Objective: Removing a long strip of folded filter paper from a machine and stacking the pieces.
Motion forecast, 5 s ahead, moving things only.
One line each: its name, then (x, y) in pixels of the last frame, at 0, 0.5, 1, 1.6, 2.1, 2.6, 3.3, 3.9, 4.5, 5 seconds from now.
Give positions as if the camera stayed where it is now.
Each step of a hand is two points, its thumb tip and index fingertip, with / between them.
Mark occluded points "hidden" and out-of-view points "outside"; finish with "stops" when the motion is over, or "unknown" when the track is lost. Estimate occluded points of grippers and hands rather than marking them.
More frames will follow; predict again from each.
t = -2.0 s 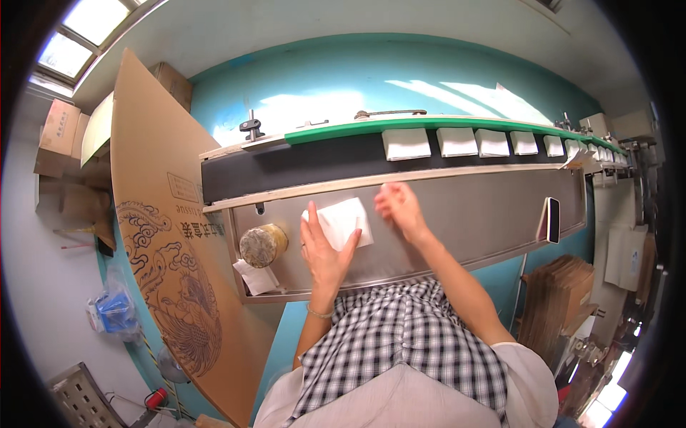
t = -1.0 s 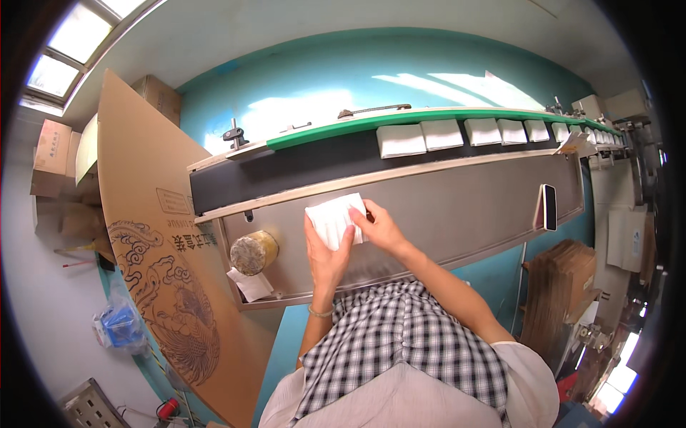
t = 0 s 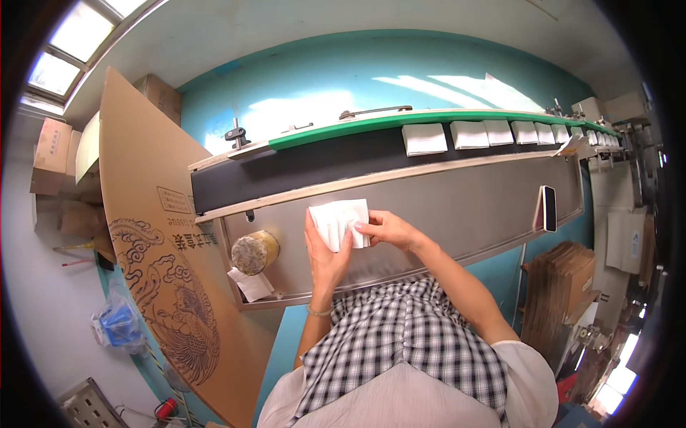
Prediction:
short bundle of folded white paper: (340, 223) (340, 217) (337, 216) (338, 214) (333, 205) (335, 205) (360, 208) (360, 210) (327, 157) (352, 149)
small white paper stack: hidden (396, 162) (432, 156) (397, 219) (368, 217) (379, 168) (508, 138) stops
small white paper stack: hidden hidden hidden hidden hidden hidden hidden (409, 153) (409, 153) (473, 144)
left hand: (351, 234)/(308, 211) (356, 230)/(323, 208) (350, 230)/(318, 206) (352, 228)/(322, 202) (347, 220)/(322, 193) (349, 220)/(324, 192) (375, 221)/(344, 195) (368, 218)/(347, 195) (332, 184)/(330, 158) (346, 172)/(343, 147)
right hand: (357, 222)/(352, 220) (350, 213)/(350, 211) (435, 150)/(457, 140) (402, 218)/(420, 213) (381, 222)/(391, 203) (396, 174)/(401, 159) (376, 203)/(369, 203) (386, 191)/(384, 188) (384, 174)/(380, 177) (465, 169)/(468, 167)

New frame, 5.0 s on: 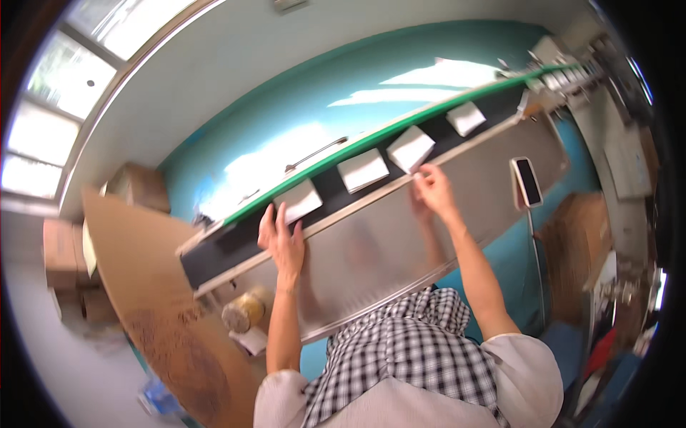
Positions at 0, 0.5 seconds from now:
small white paper stack: (411, 149) (423, 141)
left hand: (295, 228)/(280, 209) (314, 289)/(299, 275)
right hand: (412, 178)/(416, 173) (488, 193)/(490, 190)

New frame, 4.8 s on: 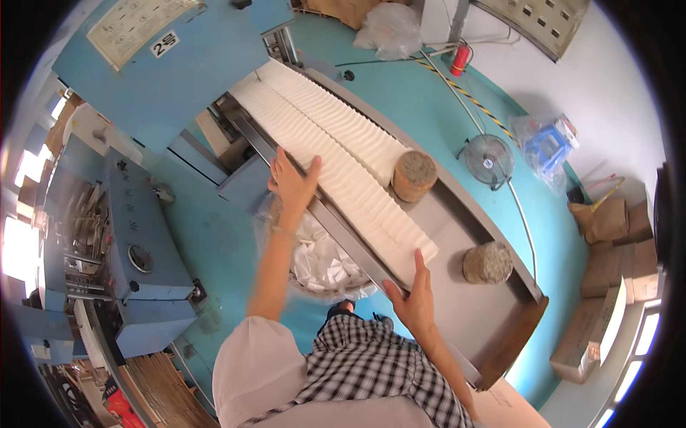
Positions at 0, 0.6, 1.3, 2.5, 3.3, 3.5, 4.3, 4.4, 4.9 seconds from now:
long strip of folded white paper: (362, 203) (355, 195) (374, 190) (431, 279) outside outside outside outside outside
left hand: (320, 162)/(279, 148) (293, 129)/(266, 127) (322, 135)/(310, 125) (374, 264)/(388, 220) outside/(473, 426) outside outside outside outside
right hand: (389, 282)/(421, 249) (394, 280)/(422, 250) (419, 250)/(445, 230) (437, 334)/(471, 317) outside outside outside outside outside

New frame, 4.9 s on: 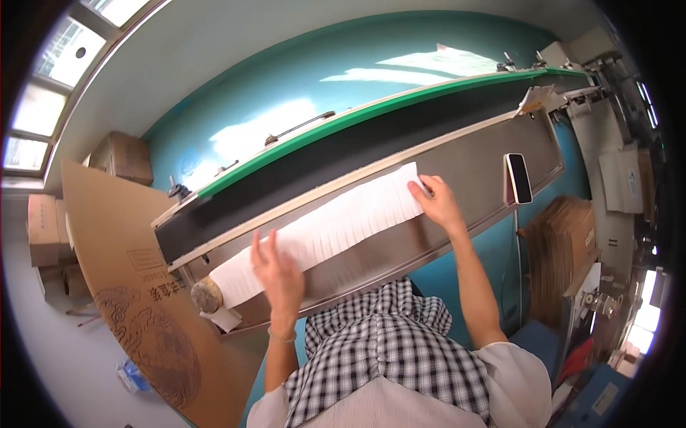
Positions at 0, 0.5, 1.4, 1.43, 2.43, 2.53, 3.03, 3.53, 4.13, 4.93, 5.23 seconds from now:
long strip of folded white paper: (327, 230) (326, 239) (308, 244) (308, 245) (299, 251) (296, 253) (295, 252) (294, 252) (292, 257) (285, 261) (284, 258)
small white paper stack: hidden (450, 161) (506, 75) (506, 75) (506, 75) (506, 75) (506, 75) (506, 75) hidden hidden hidden
small white paper stack: hidden hidden (422, 138) (422, 138) (415, 106) (471, 86) stops
small white paper stack: hidden hidden hidden hidden hidden hidden (404, 141) (491, 95) stops
small white paper stack: hidden hidden hidden hidden hidden hidden hidden (389, 179) (456, 99) stops
small white paper stack: hidden hidden hidden hidden hidden hidden hidden hidden hidden (340, 189) (357, 160)
left hand: (289, 253)/(271, 233) (404, 205)/(393, 168) (395, 212)/(385, 168) (394, 213)/(384, 169) (389, 210)/(377, 173) (389, 211)/(377, 172) (383, 219)/(372, 176) (377, 224)/(363, 183) (369, 229)/(357, 178) (362, 230)/(349, 184) (362, 231)/(347, 188)
right hand: (409, 186)/(412, 181) (411, 188)/(409, 183) (402, 182)/(395, 186) (403, 184)/(396, 188) (410, 144)/(404, 153) (402, 163)/(395, 170) (401, 165)/(395, 166) (393, 191)/(390, 187) (382, 192)/(378, 197) (366, 199)/(363, 195) (377, 177)/(376, 178)

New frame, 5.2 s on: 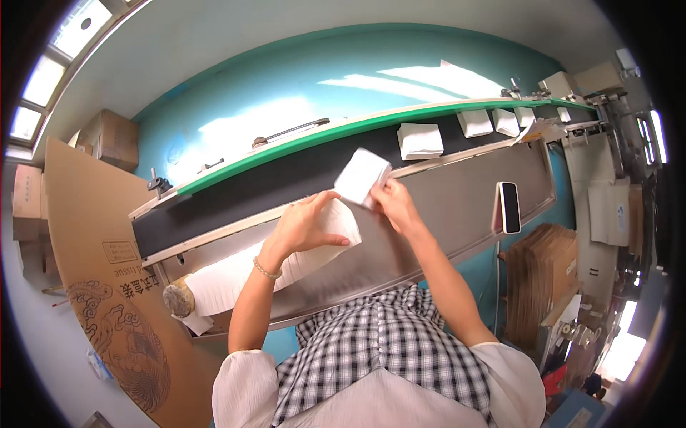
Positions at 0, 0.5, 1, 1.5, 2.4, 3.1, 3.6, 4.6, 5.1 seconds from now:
long strip of folded white paper: (263, 262) (261, 268) (257, 266) (254, 265) (250, 272) (247, 273) (252, 269) (264, 264) (249, 272)
small white paper stack: (361, 178) (418, 137) (418, 137) (418, 137) (418, 137) hidden hidden hidden hidden
small white paper stack: hidden hidden hidden hidden (344, 188) (399, 143) (399, 143) (399, 143) hidden
left hand: (346, 243)/(335, 196) (343, 246)/(333, 197) (336, 250)/(327, 200) (331, 250)/(321, 203) (326, 253)/(313, 211) (320, 257)/(310, 203) (319, 260)/(310, 214) (314, 263)/(306, 220) (312, 265)/(304, 212)
right hand: (367, 188)/(364, 189) (402, 181)/(399, 176) (354, 212)/(353, 209) (341, 217)/(340, 214) (351, 190)/(348, 195) (322, 224)/(320, 221) (321, 222)/(323, 221) (472, 133)/(475, 133) (318, 229)/(316, 221)

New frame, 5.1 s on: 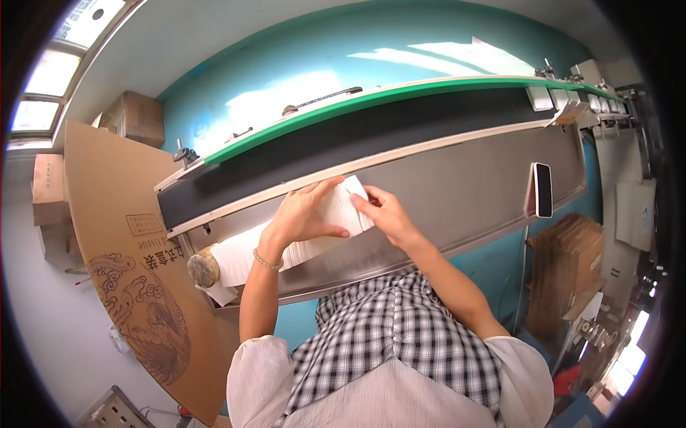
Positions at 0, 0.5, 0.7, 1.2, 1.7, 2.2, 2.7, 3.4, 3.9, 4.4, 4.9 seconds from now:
long strip of folded white paper: (279, 241) (274, 239) (280, 236) (280, 238) (279, 234) (276, 239) (274, 238) (270, 240) (271, 237) (267, 244) (265, 246)
small white paper stack: (357, 201) (374, 122) (374, 122) (374, 122) (374, 122) (374, 122) (374, 122) (374, 122) (374, 122) hidden hidden
left hand: (346, 235)/(339, 179) (343, 222)/(333, 175) (339, 227)/(330, 180) (335, 231)/(327, 183) (329, 229)/(322, 180) (327, 229)/(315, 180) (321, 223)/(307, 187) (316, 232)/(303, 184) (312, 234)/(298, 190) (304, 237)/(291, 195) (302, 239)/(290, 197)
right hand: (353, 197)/(350, 189) (348, 186)/(352, 177) (350, 191)/(349, 186) (337, 194)/(341, 185) (348, 193)/(346, 196) (334, 195)/(334, 190) (334, 188)/(339, 183) (322, 191)/(324, 185) (323, 203)/(323, 198) (310, 200)/(312, 197) (301, 208)/(306, 199)

